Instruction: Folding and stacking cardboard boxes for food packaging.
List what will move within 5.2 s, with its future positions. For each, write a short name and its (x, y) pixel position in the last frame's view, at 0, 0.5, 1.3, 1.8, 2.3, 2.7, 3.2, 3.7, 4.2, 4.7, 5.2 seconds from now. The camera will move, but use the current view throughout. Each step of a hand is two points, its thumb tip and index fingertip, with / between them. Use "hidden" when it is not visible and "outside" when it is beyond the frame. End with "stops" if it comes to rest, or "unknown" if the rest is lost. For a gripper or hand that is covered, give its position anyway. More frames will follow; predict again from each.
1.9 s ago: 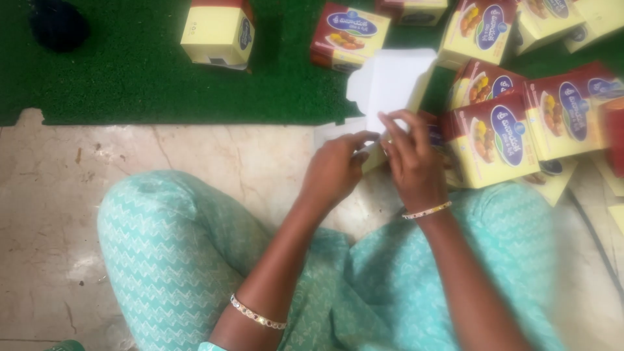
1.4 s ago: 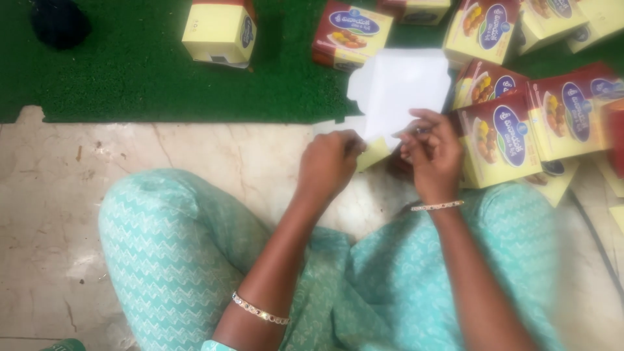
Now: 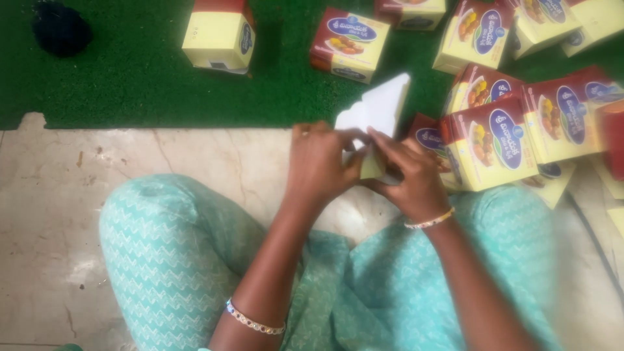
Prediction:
maroon and cream cardboard box: (372, 129) (380, 120) (382, 124) (370, 124) (379, 124) (380, 124) (380, 126) (367, 119) (366, 147) (359, 142) (358, 143)
left hand: (362, 149)/(366, 142) (356, 151)/(353, 139) (362, 139)/(346, 130) (345, 128)/(322, 121) (360, 140)/(334, 98) (371, 151)/(344, 104) (379, 158)/(355, 105) (336, 111)/(335, 113) (359, 138)/(349, 134) (354, 152)/(345, 123) (356, 156)/(346, 140)
right hand: (363, 184)/(370, 131) (372, 169)/(380, 119) (354, 163)/(372, 133) (398, 155)/(412, 140) (402, 135)/(449, 82) (377, 142)/(423, 95) (380, 148)/(406, 98) (381, 161)/(387, 112) (372, 156)/(370, 124) (372, 156)/(365, 129) (379, 167)/(362, 138)

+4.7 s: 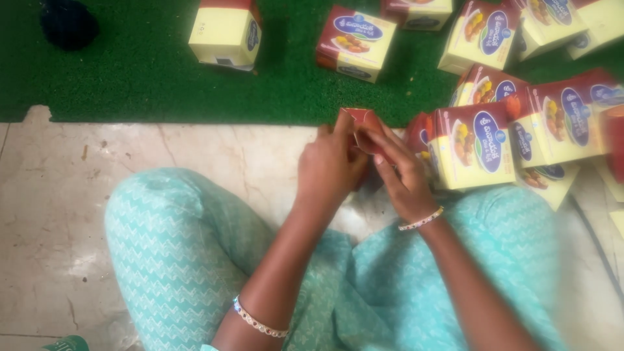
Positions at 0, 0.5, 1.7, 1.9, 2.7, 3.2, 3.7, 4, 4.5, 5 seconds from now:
maroon and cream cardboard box: (363, 141) (361, 142) (365, 161) (366, 163) (369, 171) (361, 165) (356, 168) (353, 167) (352, 162) (344, 162)
left hand: (357, 152)/(348, 122) (359, 155)/(349, 139) (370, 150)/(346, 125) (374, 170)/(345, 125) (357, 144)/(346, 131) (353, 133)/(330, 132) (340, 127)/(327, 150) (327, 126)/(325, 148) (318, 122)/(330, 130) (310, 119)/(321, 128)
right hand: (376, 155)/(369, 128) (382, 167)/(366, 138) (368, 162)/(363, 130) (374, 155)/(371, 126) (371, 161)/(363, 132) (381, 161)/(369, 141) (379, 200)/(374, 144) (370, 198)/(372, 153) (378, 172)/(384, 137) (364, 182)/(368, 140)

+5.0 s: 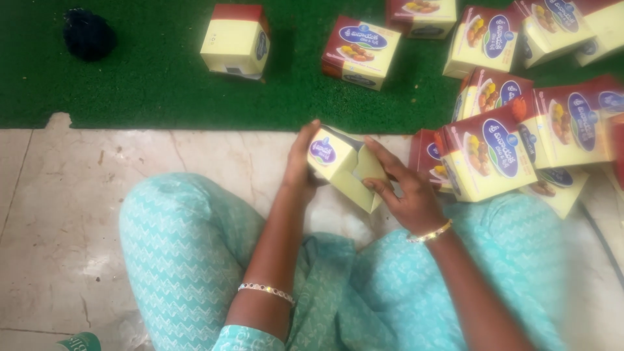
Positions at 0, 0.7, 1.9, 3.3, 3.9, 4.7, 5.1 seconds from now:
maroon and cream cardboard box: (347, 166) (340, 168) (351, 176) (377, 152) (368, 147) (295, 84) (306, 85)
left hand: (314, 124)/(326, 133) (313, 126)/(323, 126) (358, 144)/(350, 131) (361, 147)/(364, 138) (349, 155)/(335, 153) (281, 113)/(266, 89) (294, 112)/(282, 96)
right hand: (366, 185)/(370, 143) (357, 186)/(358, 162) (360, 186)/(371, 135) (353, 191)/(361, 140) (375, 170)/(356, 149) (315, 116)/(296, 89) (345, 123)/(365, 59)

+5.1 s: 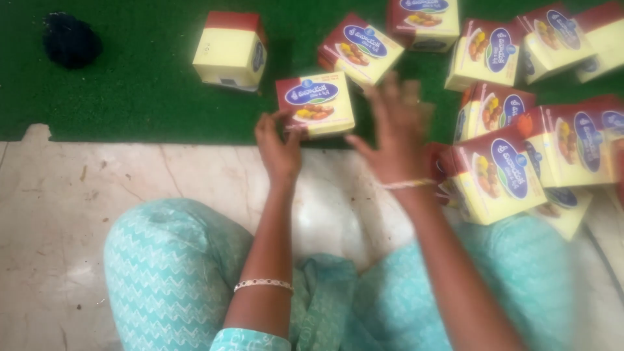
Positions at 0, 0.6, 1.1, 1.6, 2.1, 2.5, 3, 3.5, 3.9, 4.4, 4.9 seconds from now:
maroon and cream cardboard box: (315, 104) (319, 115) (319, 115) (319, 115) (319, 115) (304, 132) (297, 128) (300, 122) (294, 147) stops
maroon and cream cardboard box: (495, 175) (485, 160) (454, 140) (410, 113) (325, 78) (294, 88) (287, 93) (290, 87) (287, 111) stops
maroon and cream cardboard box: (441, 175) (441, 175) (441, 175) (441, 175) (441, 175) (441, 175) (441, 175) (441, 175) (468, 185) (474, 190) (460, 192)
left hand: (296, 130)/(285, 114) (411, 155)/(402, 135) (411, 147)/(401, 126) (387, 145)/(364, 110) (318, 111)/(283, 65) (280, 111)/(246, 78) (273, 107)/(261, 94) (274, 101)/(239, 89) (369, 117)/(346, 85) (461, 184)/(417, 154) (431, 178)/(415, 162)
right hand: (349, 141)/(369, 81) (444, 189)/(507, 128) (431, 189)/(460, 137) (403, 151)/(452, 108) (338, 111)/(368, 67) (309, 133)/(339, 86) (314, 135)/(331, 88) (305, 133)/(338, 86) (459, 179)/(486, 176) (470, 196)/(520, 178) (453, 186)/(483, 166)

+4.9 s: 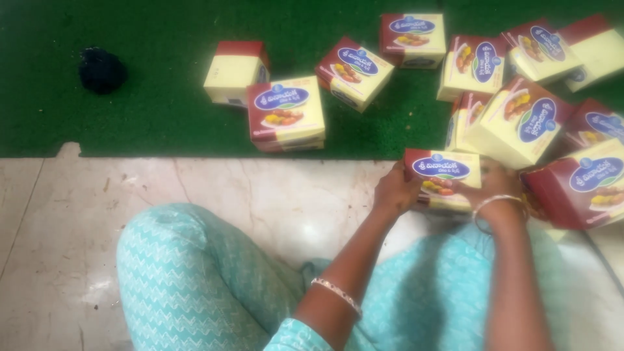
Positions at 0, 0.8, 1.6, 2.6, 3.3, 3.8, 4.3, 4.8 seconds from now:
maroon and cream cardboard box: (443, 179) (376, 129) (343, 121) (321, 124) stops
maroon and cream cardboard box: (520, 123) (520, 123) (520, 123) (537, 115) (408, 108) (382, 114) (394, 114) (394, 114)
maroon and cream cardboard box: (541, 54) (541, 54) (541, 54) (541, 54) (541, 54) (541, 54) (541, 54) (551, 35)
left hand: (426, 175)/(412, 162) (376, 144)/(345, 109) (376, 162)/(350, 117) (513, 117)/(471, 94) (392, 118)/(350, 95) (377, 129)/(332, 99) (452, 85)/(426, 75) (557, 30)/(511, 9)
right hand: (449, 182)/(478, 164) (386, 132)/(421, 100) (420, 110)/(433, 102) (531, 109)/(564, 99) (404, 121)/(440, 76) (381, 122)/(409, 86) (486, 81)/(522, 66) (530, 53)/(585, 56)

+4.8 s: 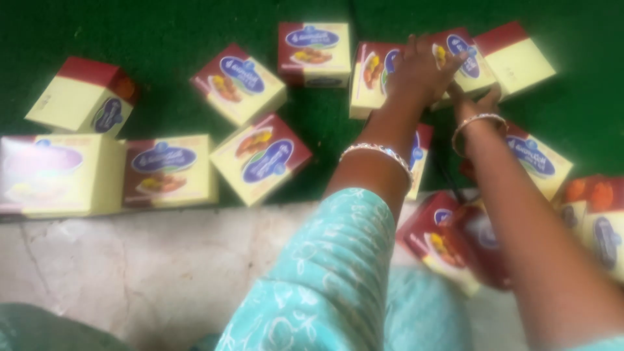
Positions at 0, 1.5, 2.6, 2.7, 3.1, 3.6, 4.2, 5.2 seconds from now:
maroon and cream cardboard box: (460, 63) (219, 118) (200, 177) stops
maroon and cream cardboard box: (514, 59) (514, 59) (514, 59) (514, 59) (514, 59) (508, 63) (513, 63) (441, 99)
left hand: (469, 56)/(422, 30) (235, 117)/(197, 104) (383, 130)/(362, 105) (418, 116)/(394, 94) (487, 95)/(450, 74) (506, 74)/(458, 40) (488, 59)/(456, 23) (438, 94)/(388, 79)
right hand: (444, 82)/(501, 83) (257, 129)/(301, 78) (439, 123)/(470, 110) (458, 116)/(491, 105) (481, 99)/(519, 92) (491, 90)/(525, 86) (510, 79)/(557, 84) (442, 110)/(481, 104)

